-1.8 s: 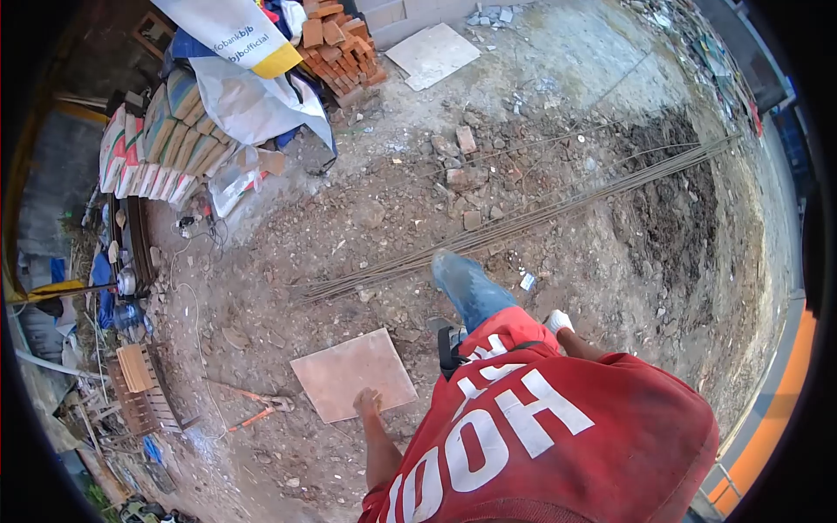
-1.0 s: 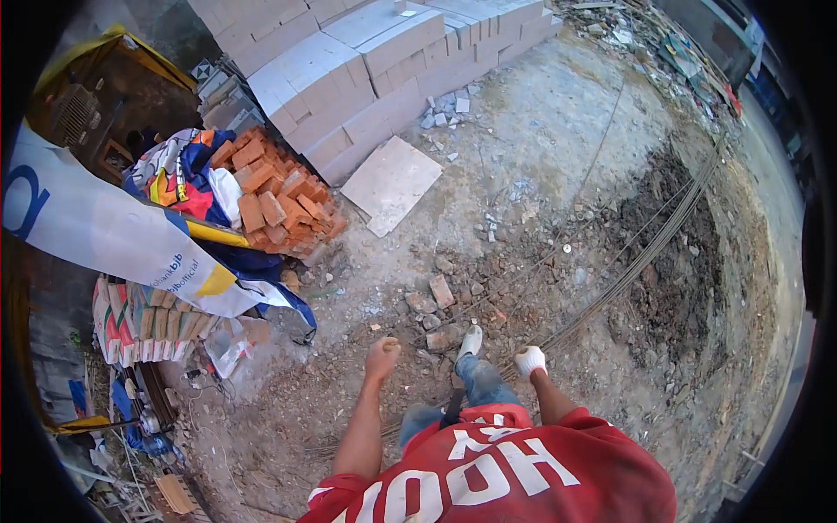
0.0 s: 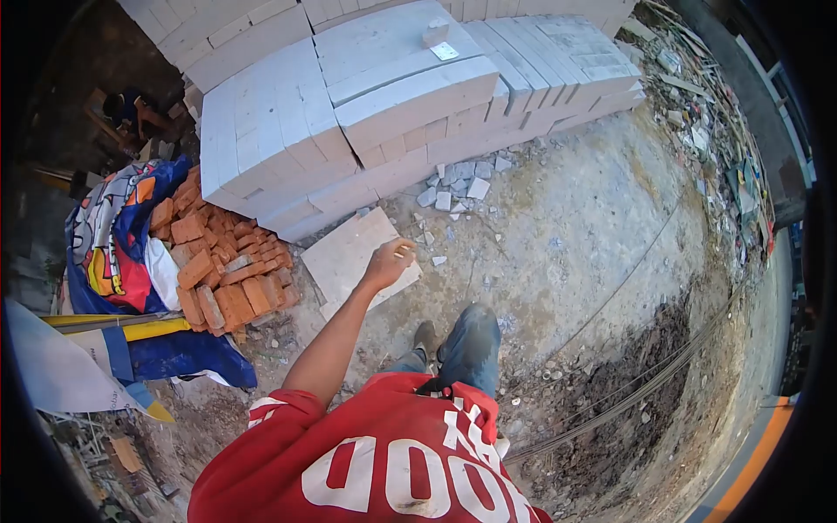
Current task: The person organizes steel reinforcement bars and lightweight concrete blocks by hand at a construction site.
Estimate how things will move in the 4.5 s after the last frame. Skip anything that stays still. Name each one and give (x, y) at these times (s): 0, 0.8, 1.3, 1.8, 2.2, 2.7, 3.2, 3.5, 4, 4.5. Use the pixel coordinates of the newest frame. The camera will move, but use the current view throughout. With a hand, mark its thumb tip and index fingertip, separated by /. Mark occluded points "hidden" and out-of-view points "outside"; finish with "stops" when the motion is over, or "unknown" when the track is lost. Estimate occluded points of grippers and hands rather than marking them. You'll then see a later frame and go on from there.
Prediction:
long light-grey concrete block: (417, 99) (424, 102) (423, 111) (425, 107) (415, 109) (423, 111) (425, 103) (435, 102) (419, 122) (431, 109)
left hand: (414, 256)/(413, 249) (375, 99)/(360, 120) (374, 117)/(361, 134) (350, 60)/(326, 75) (351, 52)/(326, 64) (368, 60)/(344, 68) (370, 90)/(349, 94) (370, 93)/(353, 93) (337, 135)/(327, 123) (373, 112)/(359, 103)
right hand: (483, 412)/(484, 415) (488, 62)/(493, 71) (486, 61)/(489, 70) (488, 58)/(492, 74) (486, 55)/(487, 70) (491, 61)/(491, 73) stops

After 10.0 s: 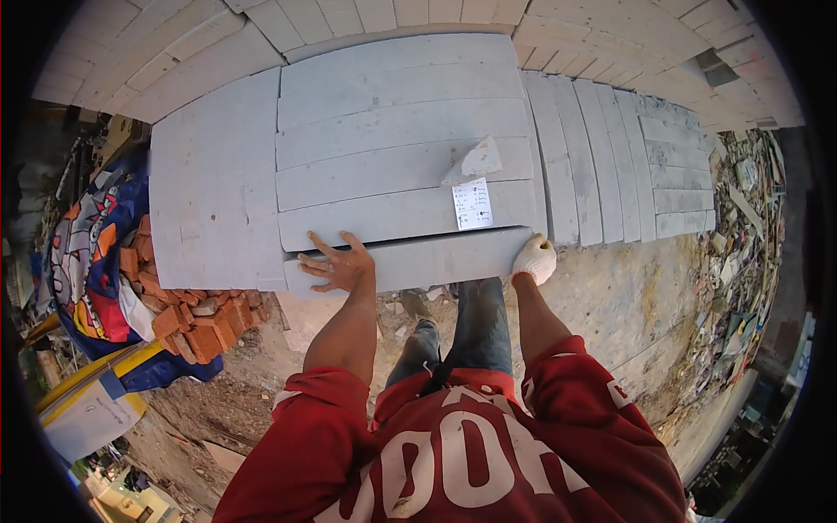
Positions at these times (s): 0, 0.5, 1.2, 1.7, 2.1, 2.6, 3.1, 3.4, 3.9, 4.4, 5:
left hand: (342, 234)/(309, 235) (303, 259)/(276, 267) (313, 254)/(279, 273) (296, 266)/(311, 269) (299, 271)/(318, 267) (303, 261)/(302, 283) (302, 263)/(297, 293) (313, 267)/(304, 286) (306, 279)/(303, 302) (304, 264)/(296, 298) (302, 263)/(295, 297)
right hand: (543, 234)/(537, 242) (539, 229)/(523, 238) (539, 225)/(517, 233) (538, 226)/(519, 233) (538, 225)/(521, 236) (537, 211)/(539, 216) (529, 211)/(537, 219) stops

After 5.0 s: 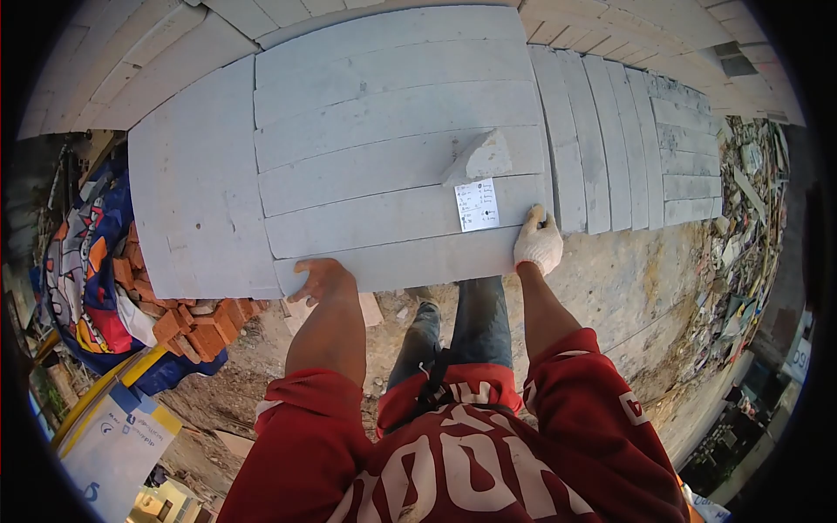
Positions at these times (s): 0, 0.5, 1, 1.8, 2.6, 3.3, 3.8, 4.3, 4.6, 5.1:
left hand: (295, 268)/(291, 303) (295, 266)/(292, 301) (302, 267)/(296, 296) (303, 276)/(298, 307) (297, 255)/(286, 290) (298, 263)/(294, 296) (299, 265)/(290, 299) (309, 267)/(293, 282) (309, 265)/(293, 286) (302, 277)/(295, 310)

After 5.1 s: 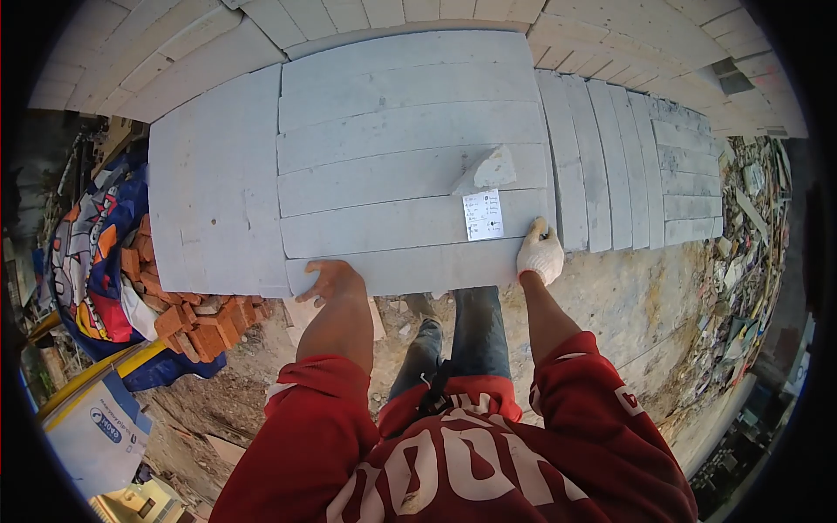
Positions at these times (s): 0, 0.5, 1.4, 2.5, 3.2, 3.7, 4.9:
left hand: (311, 279)/(302, 312) (312, 271)/(298, 290) (440, 434)/(434, 427) (471, 457)/(452, 444) (489, 436)/(471, 425) (483, 425)/(473, 420) (481, 428)/(471, 422)
right hand: (539, 220)/(551, 229) (543, 222)/(550, 230) (544, 242)/(536, 246) (534, 240)/(551, 227) (526, 245)/(549, 235) (533, 240)/(554, 223) (484, 250)/(484, 219)

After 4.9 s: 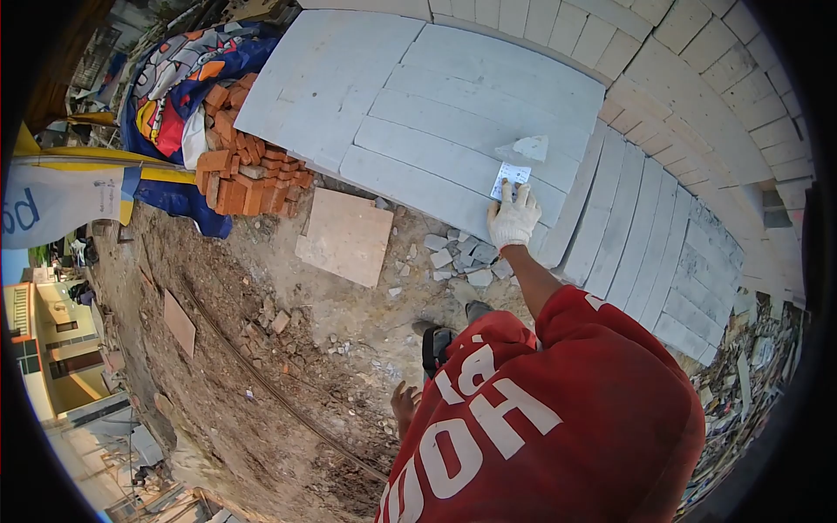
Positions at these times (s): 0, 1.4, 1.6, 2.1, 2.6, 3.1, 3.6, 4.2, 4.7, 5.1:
left hand: (409, 388)/(403, 380) (408, 392)/(404, 384) (407, 391)/(402, 382) (406, 391)/(402, 382) (405, 392)/(399, 381) (397, 406)/(393, 397) (338, 427)/(337, 421) (153, 471)/(144, 467) (112, 424)/(105, 422) (113, 429)/(111, 438)
right hand: (498, 206)/(509, 182) (497, 205)/(513, 180) (497, 212)/(513, 188) (498, 219)/(511, 197) (498, 219)/(510, 196) (487, 227)/(497, 207) (365, 331)/(367, 314) (331, 296)/(341, 280) (263, 292)/(269, 271) (238, 334)/(243, 322)

